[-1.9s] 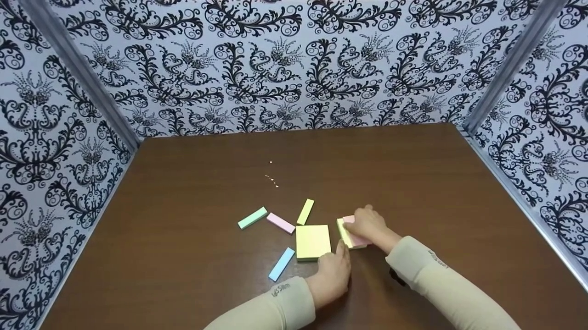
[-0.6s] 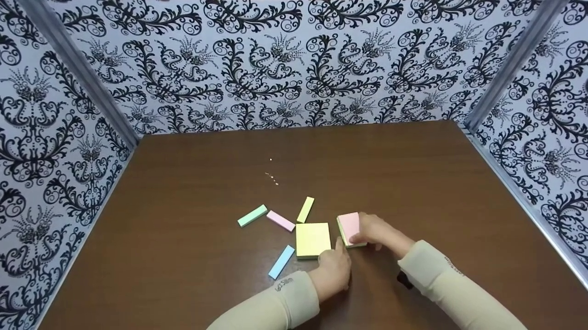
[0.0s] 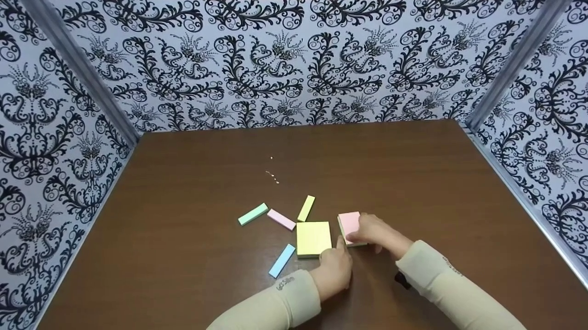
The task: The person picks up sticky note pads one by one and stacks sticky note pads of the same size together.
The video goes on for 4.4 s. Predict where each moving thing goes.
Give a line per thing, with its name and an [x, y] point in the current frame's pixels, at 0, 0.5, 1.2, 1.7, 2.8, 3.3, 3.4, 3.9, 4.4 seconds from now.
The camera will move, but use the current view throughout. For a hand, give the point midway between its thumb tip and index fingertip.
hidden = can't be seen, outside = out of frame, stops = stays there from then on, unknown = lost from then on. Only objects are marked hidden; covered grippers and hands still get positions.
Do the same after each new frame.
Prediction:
left hand: [346, 268] [345, 261] [346, 264] [345, 264] [344, 262] [344, 264] [344, 264] [311, 270] [275, 276]
right hand: [356, 231] [353, 226] [346, 219] [346, 218] [348, 216] [347, 212] [347, 211] [377, 191] [382, 216]

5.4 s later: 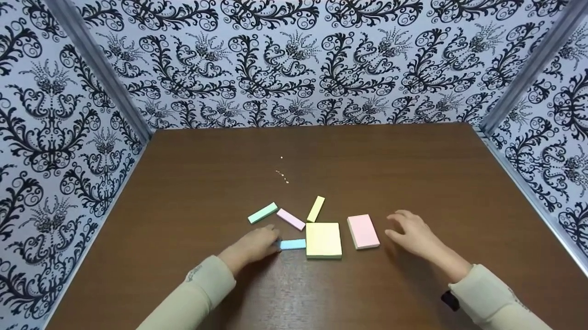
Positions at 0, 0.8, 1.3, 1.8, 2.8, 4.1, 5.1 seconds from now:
narrow pink sticky note pad: [291, 218] [291, 218] [291, 218] [291, 218] [287, 217] [284, 237] [280, 237]
right hand: [390, 227] [393, 227] [392, 228] [356, 211] [297, 224] [295, 240] [288, 243]

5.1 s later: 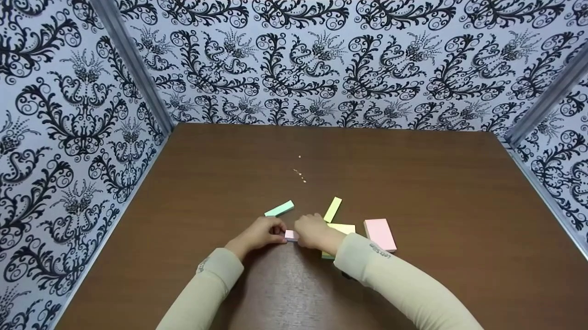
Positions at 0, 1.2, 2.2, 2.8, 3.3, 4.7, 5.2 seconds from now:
narrow yellow sticky note pad: [333, 210] [333, 210] [333, 210] [333, 210] [333, 210] [323, 212] [298, 230]
right hand: [303, 241] [303, 243] [303, 242] [302, 241] [303, 242] [325, 215] [305, 234]

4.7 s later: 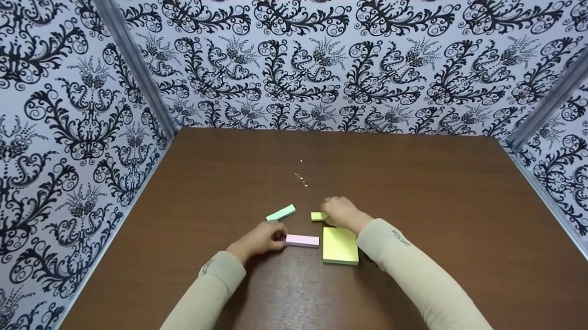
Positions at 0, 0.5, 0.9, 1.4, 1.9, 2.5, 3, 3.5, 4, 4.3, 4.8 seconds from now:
narrow yellow sticky note pad: [323, 216] [298, 234] stops
right hand: [326, 219] [306, 238] [304, 243] stops

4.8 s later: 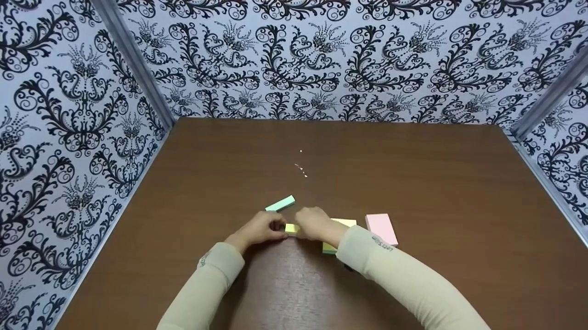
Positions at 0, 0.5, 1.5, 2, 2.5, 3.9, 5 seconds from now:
narrow green sticky note pad: [280, 204] [280, 204] [280, 204] [280, 204] [280, 204] [300, 207] [299, 223]
right hand: [303, 235] [303, 237] [303, 237] [303, 236] [300, 231] [307, 211] [304, 223]

